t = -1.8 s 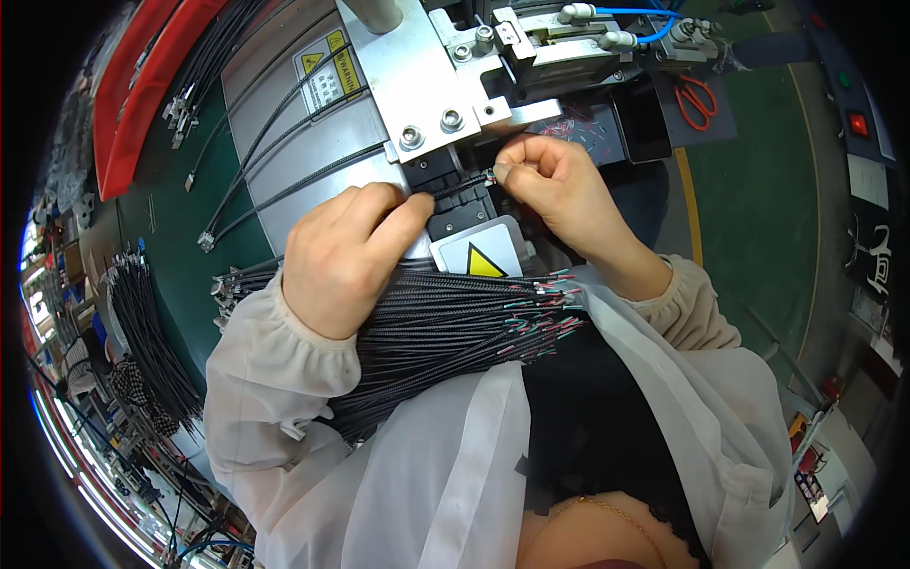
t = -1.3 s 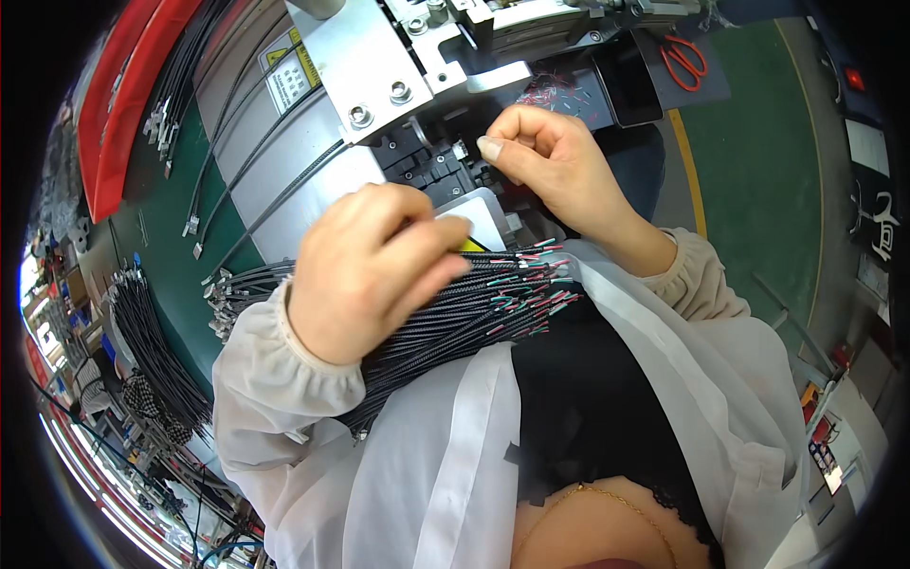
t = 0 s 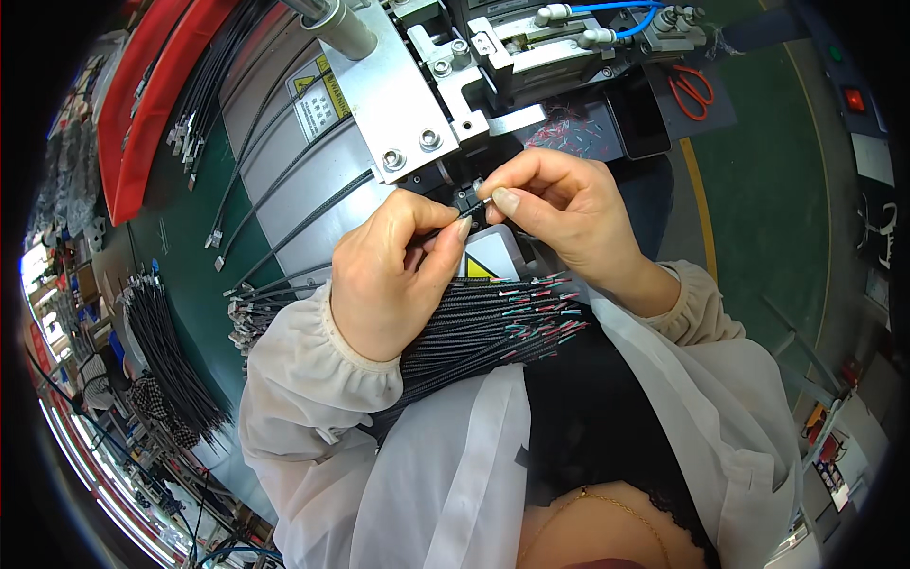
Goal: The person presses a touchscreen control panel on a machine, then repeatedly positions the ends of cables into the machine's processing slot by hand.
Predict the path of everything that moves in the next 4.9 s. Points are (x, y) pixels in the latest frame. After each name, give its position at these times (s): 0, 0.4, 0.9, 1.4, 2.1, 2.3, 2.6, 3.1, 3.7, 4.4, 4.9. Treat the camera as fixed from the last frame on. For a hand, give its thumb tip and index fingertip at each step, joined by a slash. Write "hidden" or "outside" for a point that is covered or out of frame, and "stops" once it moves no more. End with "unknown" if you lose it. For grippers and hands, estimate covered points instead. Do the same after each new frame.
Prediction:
black braided cable: (381, 262) (388, 272) (378, 266) (365, 243) (357, 243) (346, 254) (284, 261) (300, 246) stops
black braided cable: hidden hidden hidden hidden (362, 281) (362, 281) (362, 281) (376, 283) (382, 272) (383, 276) (382, 283)
left hand: (461, 227)/(444, 223) (469, 230)/(452, 229) (472, 227)/(455, 223) (461, 214)/(456, 210) (421, 225)/(432, 205) (393, 248)/(408, 218) (379, 261)/(374, 237) (452, 271)/(446, 262) (471, 249)/(461, 237) stops
right hand: (498, 194)/(482, 188) (503, 196)/(486, 189) (496, 194)/(490, 194) (502, 190)/(505, 182) (492, 181)/(490, 187) (486, 184)/(486, 189) (483, 203)/(489, 208) (525, 307)/(514, 301) (521, 213)/(510, 203) (518, 212)/(498, 205) (514, 211)/(496, 204)

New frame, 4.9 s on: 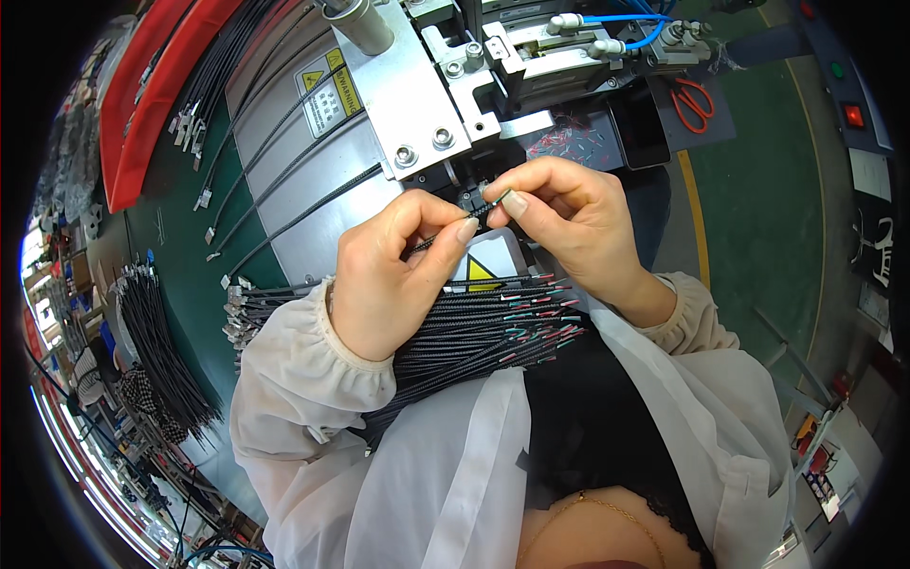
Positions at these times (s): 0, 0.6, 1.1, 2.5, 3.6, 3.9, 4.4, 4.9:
black braided cable: (378, 262) (369, 252) (363, 250) (291, 194) stops
black braided cable: hidden hidden hidden (388, 275) (370, 263) (364, 246) (360, 246) (352, 231)
left hand: (469, 233)/(459, 224) (460, 220)/(453, 215) (461, 218)/(447, 223) (469, 244)/(457, 241) (466, 229)/(454, 231) (456, 224)/(443, 224) (452, 212)/(443, 215) (446, 197)/(431, 198)
right hand: (507, 197)/(490, 191) (502, 203)/(502, 197) (501, 194)/(501, 189) (521, 214)/(505, 204) (501, 203)/(489, 197) (503, 203)/(493, 197) (492, 184)/(479, 181) (469, 181)/(481, 189)

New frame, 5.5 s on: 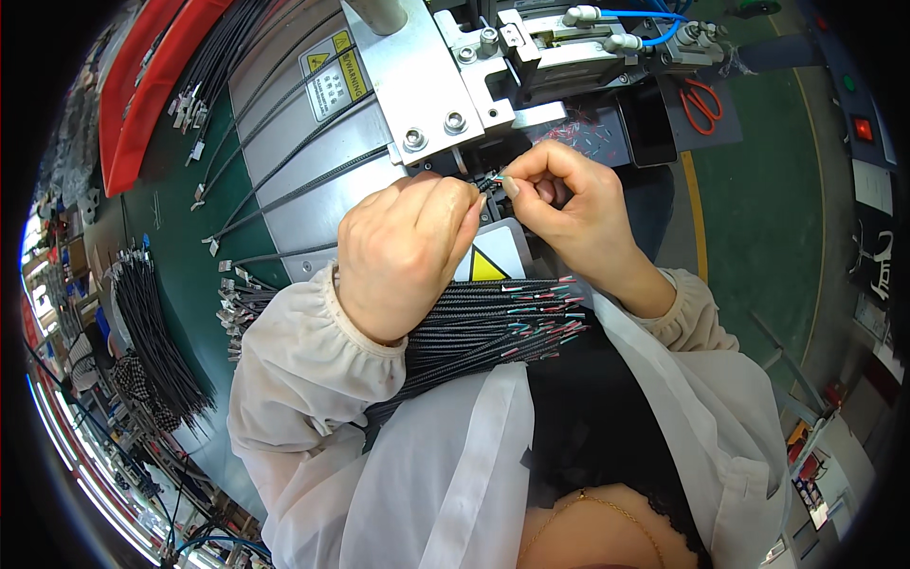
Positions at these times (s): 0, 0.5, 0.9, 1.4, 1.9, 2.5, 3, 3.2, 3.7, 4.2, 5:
black braided cable: (367, 235) (359, 209) (351, 204) (295, 175) stops
black braided cable: hidden hidden hidden hidden (422, 243) (381, 204) (376, 197) (374, 200) (371, 188) (362, 191) (350, 196)
left hand: (474, 208)/(467, 206) (457, 183)/(455, 172) (400, 200)/(416, 176) (480, 263)/(493, 238) (515, 248)/(533, 233) (482, 183)/(469, 185) (460, 177)/(451, 183) (460, 177)/(455, 183) (454, 186)/(442, 180) (456, 174)/(448, 170) (441, 171)/(442, 161)
right hand: (511, 186)/(511, 184) (491, 149)/(491, 153) (487, 155)/(486, 161) (516, 146)/(513, 160) (517, 133)/(504, 148) (501, 164)/(495, 158) (504, 164)/(492, 154) (501, 160)/(489, 151) (503, 160)/(496, 163) (496, 166)/(497, 156) (488, 152)/(491, 153)

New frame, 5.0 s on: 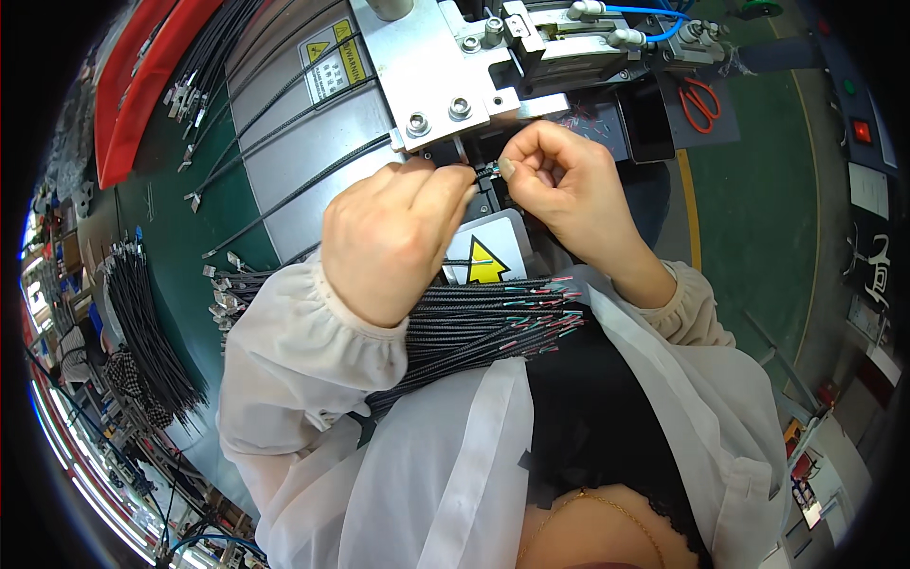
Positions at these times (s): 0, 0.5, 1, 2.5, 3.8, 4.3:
black braided cable: (364, 225) (318, 210) (314, 197) (314, 197) (314, 197) hidden
black braided cable: hidden hidden (353, 265) (380, 260) (359, 217) (295, 194)
left hand: (459, 191)/(462, 183) (397, 212)/(418, 177) (415, 271)/(417, 260) (474, 226)/(465, 221) (404, 212)/(422, 194) (492, 309)/(508, 283)
right hand: (508, 171)/(511, 171) (514, 168)/(519, 171) (518, 303)/(521, 292) (503, 182)/(503, 185) (503, 164)/(502, 170) (513, 160)/(515, 175)

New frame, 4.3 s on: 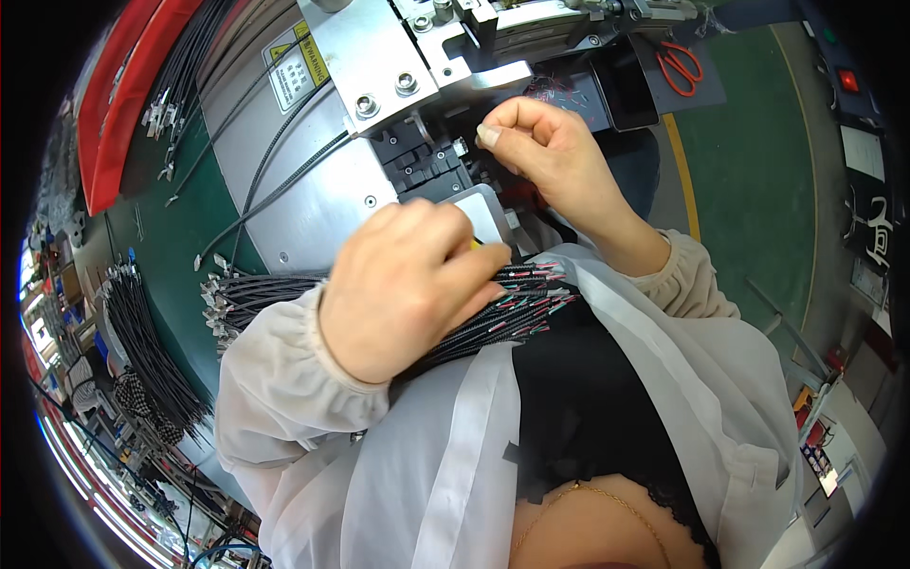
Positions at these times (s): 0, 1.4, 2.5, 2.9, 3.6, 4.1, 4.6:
black braided cable: hidden (356, 233) (336, 213) (332, 210) (294, 221) (281, 204) (281, 204)
left hand: (477, 286)/(490, 257) (445, 179)/(436, 182) (431, 181)/(434, 166) (434, 170)/(431, 161) (367, 198)/(377, 149) (464, 238)/(462, 179) (455, 215)/(441, 215)
right hand: (483, 130)/(488, 145) (481, 151)/(460, 142) (485, 151)/(485, 148) (476, 137)/(476, 141) (488, 145)/(496, 149) (475, 235)/(483, 214) (494, 181)/(472, 170)

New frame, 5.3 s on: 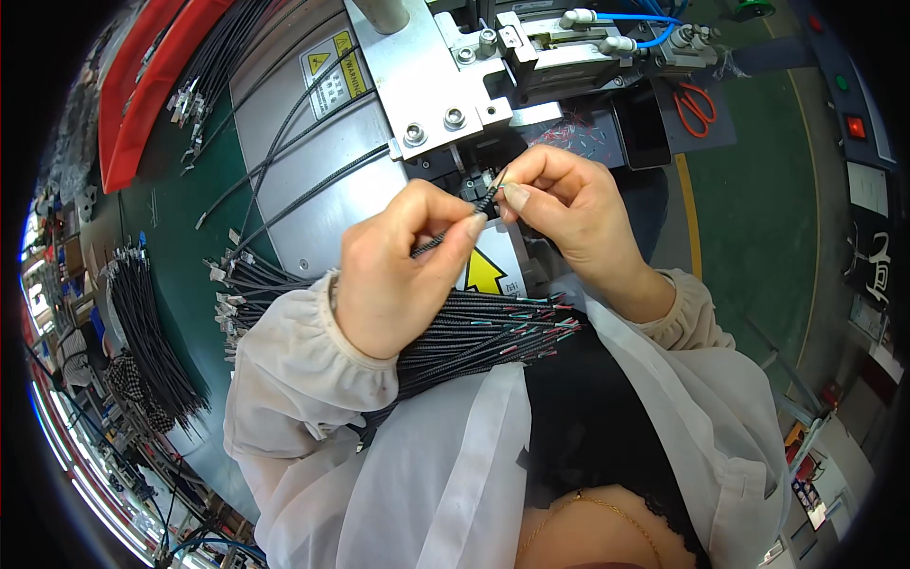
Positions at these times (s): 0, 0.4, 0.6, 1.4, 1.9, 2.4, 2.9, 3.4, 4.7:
black braided cable: (384, 263) (368, 235) (365, 232) (362, 229) (358, 227) (315, 217) (310, 197) stops
black braided cable: hidden hidden hidden hidden hidden hidden (367, 277) (374, 236) (359, 218)
left hand: (476, 229)/(461, 222) (463, 205)/(463, 194) (460, 202)/(462, 190) (463, 195)/(451, 198) (447, 198)/(455, 181) (389, 208)/(391, 180) (462, 271)/(449, 264) (468, 203)/(462, 202) (461, 183)/(457, 176)
right hand: (505, 189)/(501, 195) (511, 185)/(511, 183) (508, 182)/(508, 180) (502, 174)/(504, 169) (498, 166)/(495, 166) (510, 164)/(514, 173) (518, 176)/(508, 170) (506, 178)/(493, 170) (503, 168)/(503, 168)

